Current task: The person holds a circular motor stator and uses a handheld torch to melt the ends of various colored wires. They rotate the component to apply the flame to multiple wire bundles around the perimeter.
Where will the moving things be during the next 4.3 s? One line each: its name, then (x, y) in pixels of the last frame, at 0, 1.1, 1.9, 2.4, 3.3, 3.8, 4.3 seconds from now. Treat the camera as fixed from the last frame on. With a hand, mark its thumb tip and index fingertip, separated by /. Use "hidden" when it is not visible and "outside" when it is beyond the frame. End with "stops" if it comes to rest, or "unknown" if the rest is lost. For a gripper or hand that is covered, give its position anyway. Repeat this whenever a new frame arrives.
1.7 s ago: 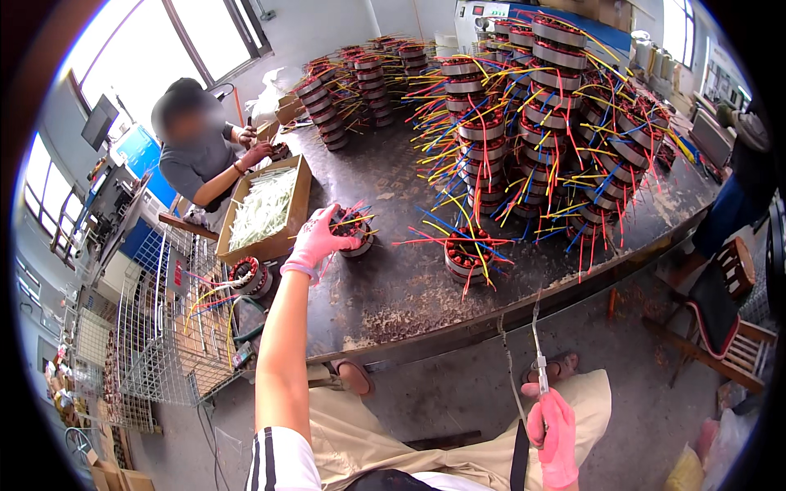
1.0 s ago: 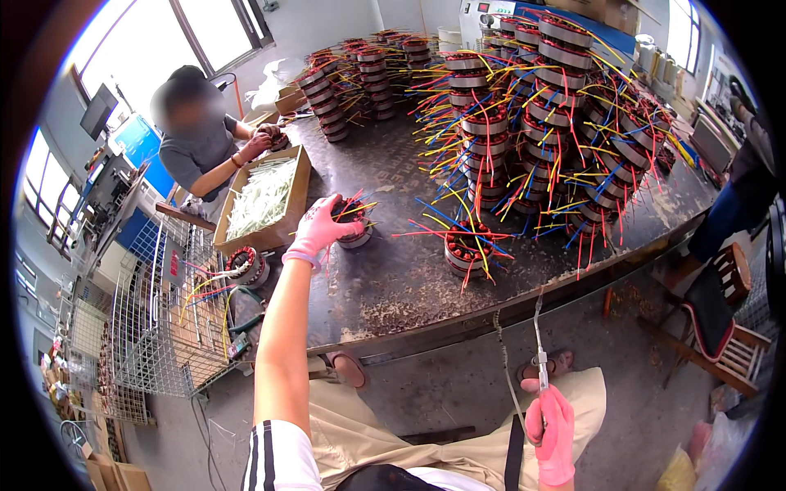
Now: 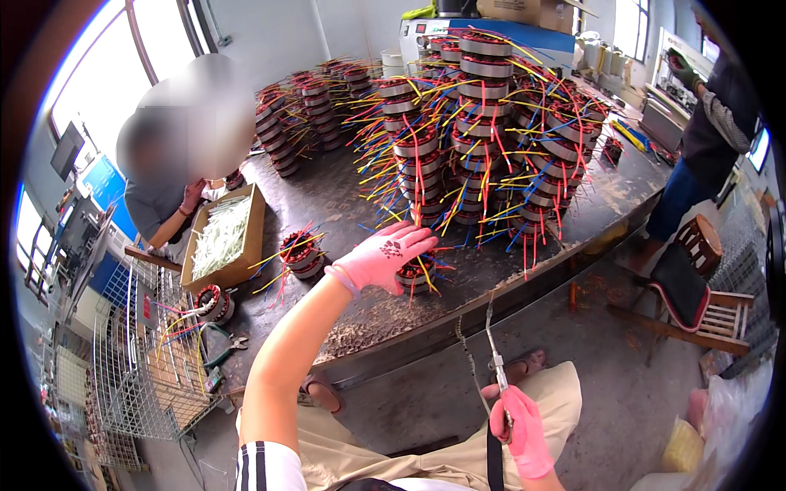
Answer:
round motor stator with colored wires: (413, 260) (319, 341) (315, 335) (317, 337) stops
handheld gas torch with thin nozzle: (501, 374) (422, 404) (429, 399) (419, 405) (404, 414) stops
left hand: (399, 291)/(434, 238) (341, 362)/(333, 306) (355, 371)/(357, 359) (359, 370)/(370, 346) (327, 368)/(318, 312) stops
right hand: (510, 389)/(487, 395) (426, 413)/(416, 425) (432, 410)/(421, 417) unknown

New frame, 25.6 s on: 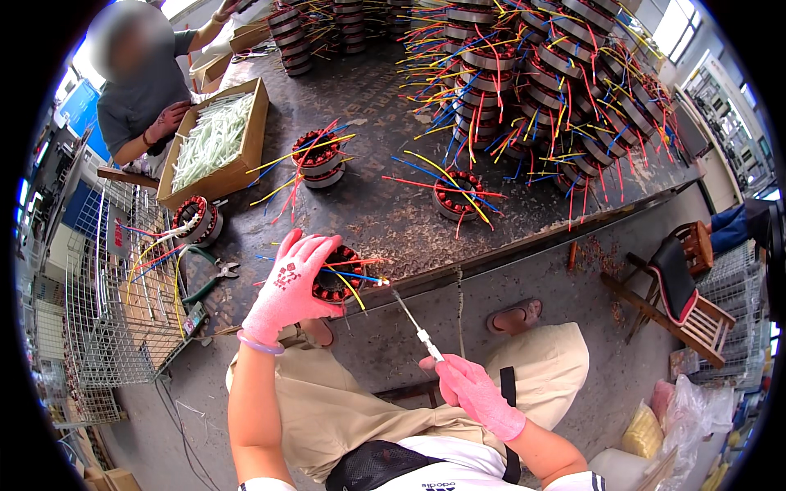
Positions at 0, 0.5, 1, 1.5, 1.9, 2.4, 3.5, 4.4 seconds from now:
round motor stator with colored wires: (335, 274) (337, 273) (323, 259) (323, 262) (325, 262) (317, 276) (336, 275) (335, 272)
handheld gas torch with thin nozzle: (430, 346) (435, 344) (433, 352) (426, 352) (429, 351) (483, 335) (433, 340) (428, 337)
left hand: (337, 309)/(340, 238) (338, 308)/(339, 238) (336, 281)/(315, 217) (338, 280)/(314, 219) (338, 280)/(316, 218) (348, 321)/(304, 228) (335, 310)/(341, 237) (332, 307)/(339, 237)
right hand: (440, 365)/(422, 366) (444, 365)/(426, 366) (446, 374)/(421, 379) (440, 373)/(417, 377) (441, 373)/(419, 378) (493, 359)/(467, 358) (445, 356)/(427, 361) (438, 357)/(420, 361)

